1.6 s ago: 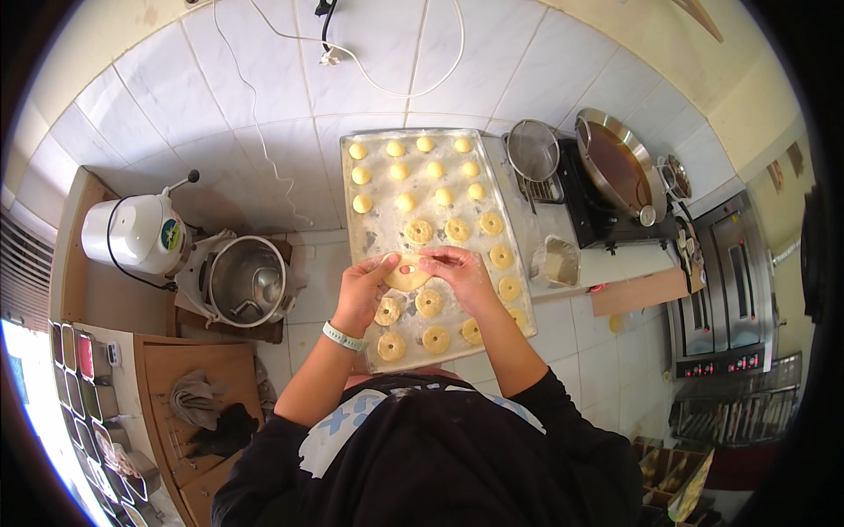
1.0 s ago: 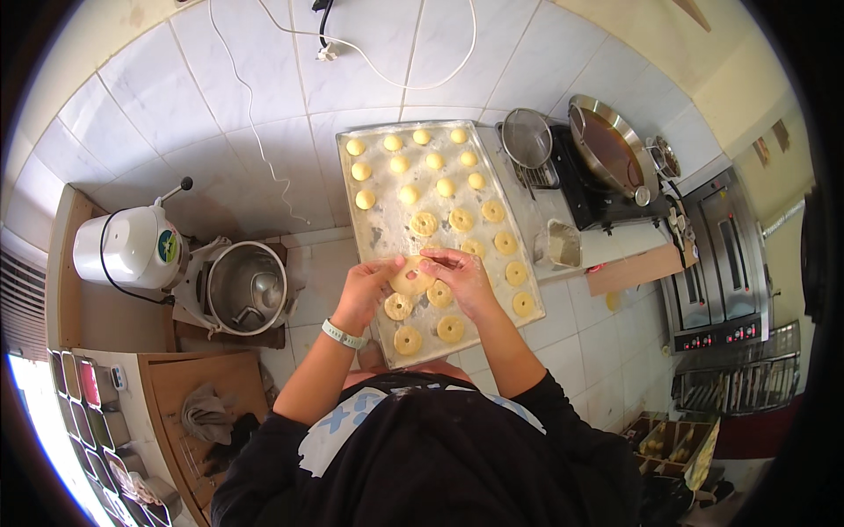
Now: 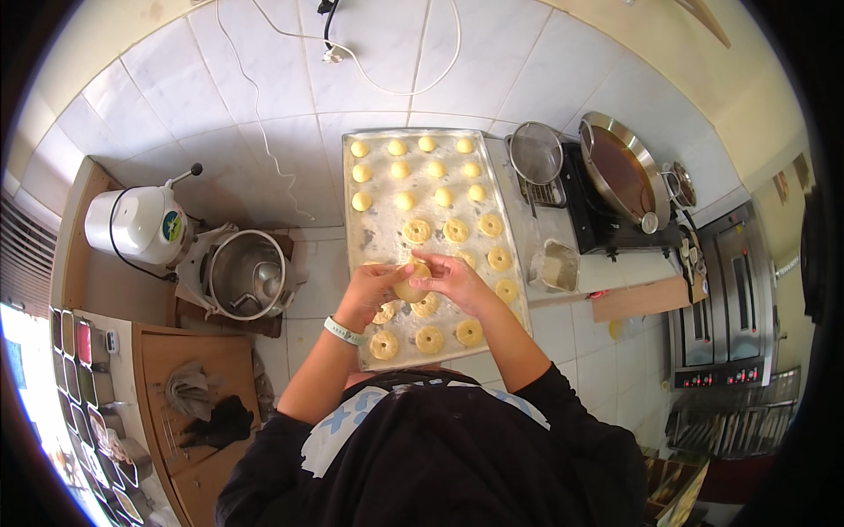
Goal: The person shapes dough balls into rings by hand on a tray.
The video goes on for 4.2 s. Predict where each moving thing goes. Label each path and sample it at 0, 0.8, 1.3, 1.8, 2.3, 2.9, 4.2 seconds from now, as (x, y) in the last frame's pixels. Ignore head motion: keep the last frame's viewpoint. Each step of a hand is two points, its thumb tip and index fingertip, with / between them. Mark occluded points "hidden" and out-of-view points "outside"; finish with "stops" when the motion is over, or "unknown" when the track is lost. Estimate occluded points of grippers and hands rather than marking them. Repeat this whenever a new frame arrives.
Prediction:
yellow dough ring: (413, 282) (371, 240) stops
yellow dough piece: (361, 202) (361, 202) (361, 202) (361, 202) (361, 202) (359, 211) (373, 268)
left hand: (407, 266)/(410, 273) (276, 303)/(287, 304) (322, 282)/(331, 285) (392, 239)/(410, 250) (294, 240)/(336, 235) (267, 299)/(292, 288) (360, 265)/(370, 272)
right hand: (415, 281)/(411, 257) (397, 235)/(398, 223) (557, 272)/(558, 271) (533, 257)/(533, 259) (360, 233)/(364, 202) (356, 229)/(357, 200) (370, 282)/(381, 273)

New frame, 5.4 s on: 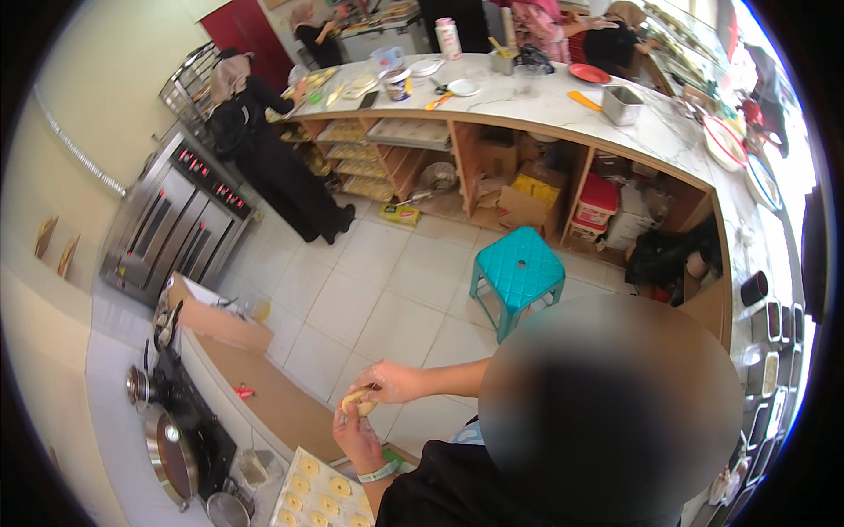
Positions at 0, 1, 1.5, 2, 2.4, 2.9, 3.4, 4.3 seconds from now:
yellow dough piece: (357, 402) (441, 345) (446, 349) (443, 363) (438, 367) (431, 368) (431, 373) (438, 357)
left hand: (351, 406)/(347, 395) (426, 340)/(432, 332) (427, 345)/(433, 339) (420, 356)/(427, 351) (419, 361)/(426, 356) (413, 363)/(419, 358) (414, 364)/(419, 363) (427, 355)/(428, 346)
right hand: (361, 399)/(351, 390) (449, 338)/(441, 327) (450, 347)/(440, 333) (445, 357)/(434, 342) (441, 363)/(427, 350) (433, 367)/(419, 354) (436, 374)/(423, 357) (449, 358)/(434, 339)

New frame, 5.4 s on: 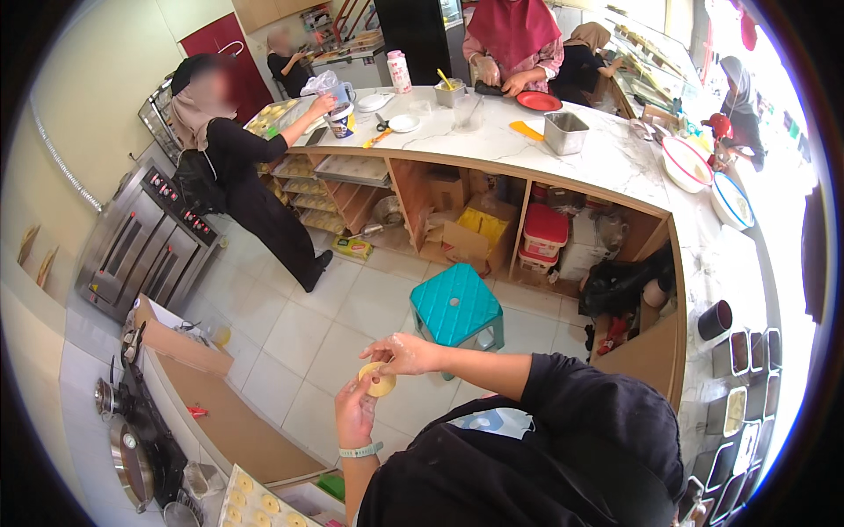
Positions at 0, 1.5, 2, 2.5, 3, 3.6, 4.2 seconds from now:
yellow dough piece: (377, 379) outside outside outside outside outside outside
left hand: (364, 377)/(369, 370) (277, 525)/(277, 515) outside outside/(262, 526) outside/(259, 523) outside outside
right hand: (376, 375)/(363, 358) (260, 508)/(268, 508) outside (256, 526)/outside (249, 523)/outside outside (199, 506)/(200, 507)

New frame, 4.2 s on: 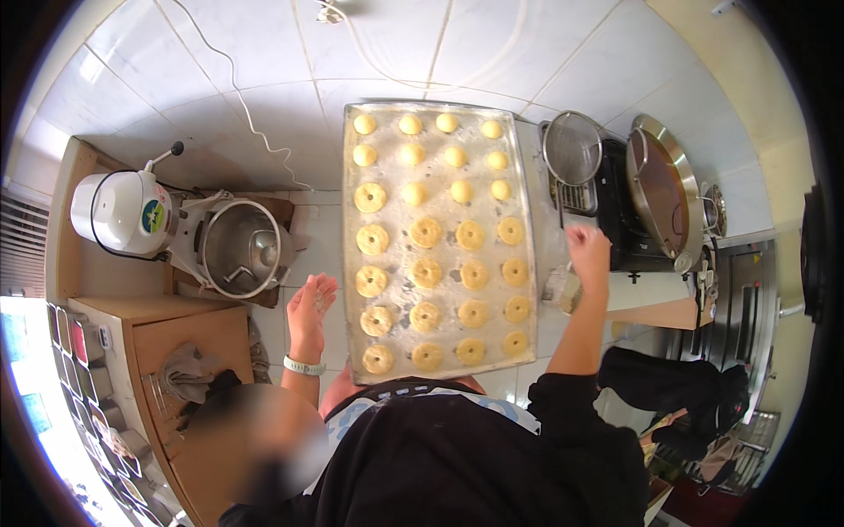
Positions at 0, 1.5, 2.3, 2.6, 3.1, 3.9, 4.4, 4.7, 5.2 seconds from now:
yellow dough piece: (414, 194) (417, 195) (420, 196) (424, 197) (436, 282) (504, 298) (446, 326) (417, 347) (406, 359)
left hand: (311, 278)/(325, 277) (284, 262)/(314, 258) (294, 263)/(316, 259) (315, 274)/(338, 269) (438, 295)/(441, 294) (499, 298)/(493, 277) (438, 310)/(443, 299) (409, 323)/(418, 317) (399, 334)/(408, 332)
right hand: (570, 237)/(570, 234) (403, 216)/(414, 184) (428, 208)/(424, 197) (417, 209)/(426, 195) (447, 311)/(449, 291) (508, 293)/(504, 274) (458, 315)/(451, 292) (424, 334)/(420, 313) (425, 351)/(424, 331)

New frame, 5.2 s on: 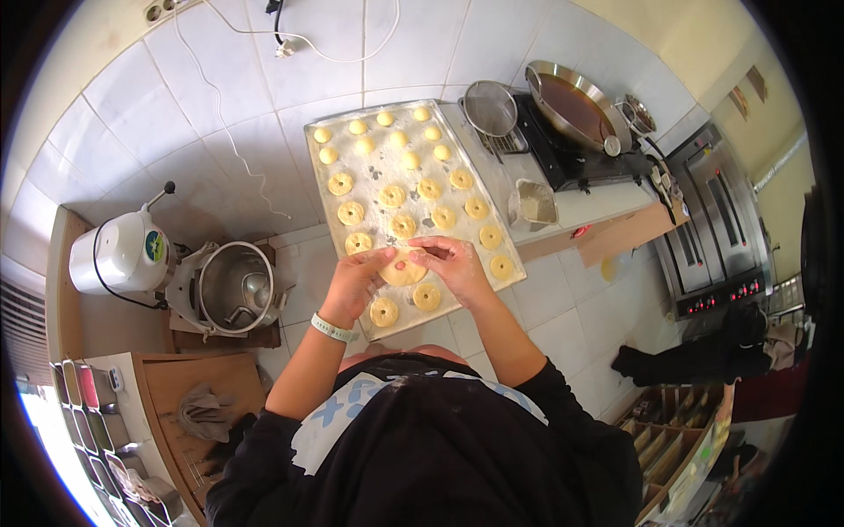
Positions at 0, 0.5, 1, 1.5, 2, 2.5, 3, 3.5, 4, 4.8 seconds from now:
yellow dough piece: (402, 267) (417, 248) (460, 214) (468, 220) (450, 221) (396, 193) (378, 176) stops
left hand: (389, 251)/(397, 254) (402, 231)/(410, 235) (446, 200)/(447, 205) (456, 207)/(457, 214) (439, 209)/(440, 218) (344, 242)/(344, 242) (302, 275)/(308, 276) (369, 232)/(375, 234) (400, 180)/(440, 194) (318, 249)/(342, 244)
right hand: (415, 256)/(409, 244) (429, 243)/(422, 231) (464, 210)/(452, 200) (467, 213)/(451, 200) (453, 218)/(439, 202) (398, 193)/(394, 191) (416, 163)/(416, 151) (526, 212)/(526, 214) (429, 217)/(431, 191) (405, 186)/(406, 163)

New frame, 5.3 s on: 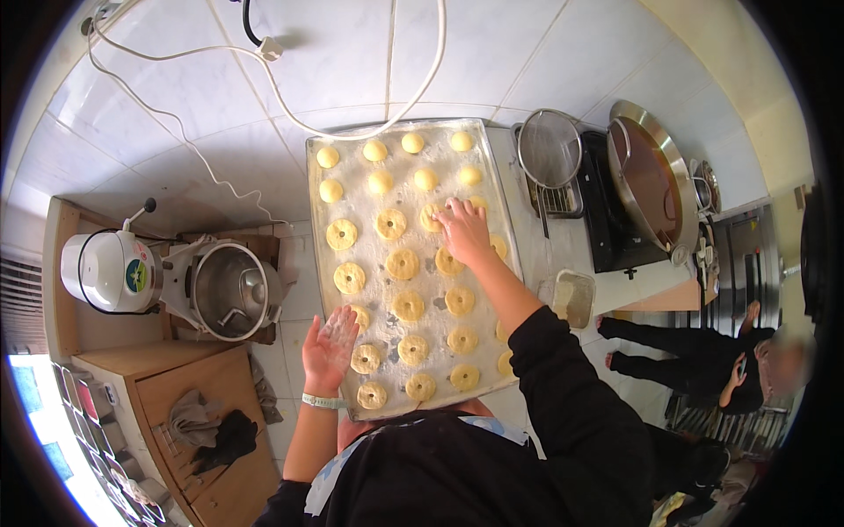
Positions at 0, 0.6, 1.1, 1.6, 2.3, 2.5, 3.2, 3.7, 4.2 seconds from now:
yellow dough piece: (434, 216) (411, 286) (413, 304) (433, 346) (474, 412) (459, 430) (420, 435) (359, 391) (338, 369)
left hand: (315, 318)/(339, 309) (367, 312)/(387, 310) (398, 307)/(409, 310) (424, 340)/(428, 328) (458, 402)/(463, 386) (451, 415)/(456, 403) (398, 424)/(408, 413) (343, 377)/(356, 372) (331, 355)/(344, 354)
right hand: (446, 228)/(438, 219) (398, 293)/(408, 281) (412, 333)/(421, 314) (435, 352)/(440, 332) (484, 413)/(481, 398) (468, 431)/(462, 416) (435, 427)/(426, 411) (373, 387)/(367, 369) (342, 363)/(338, 345)

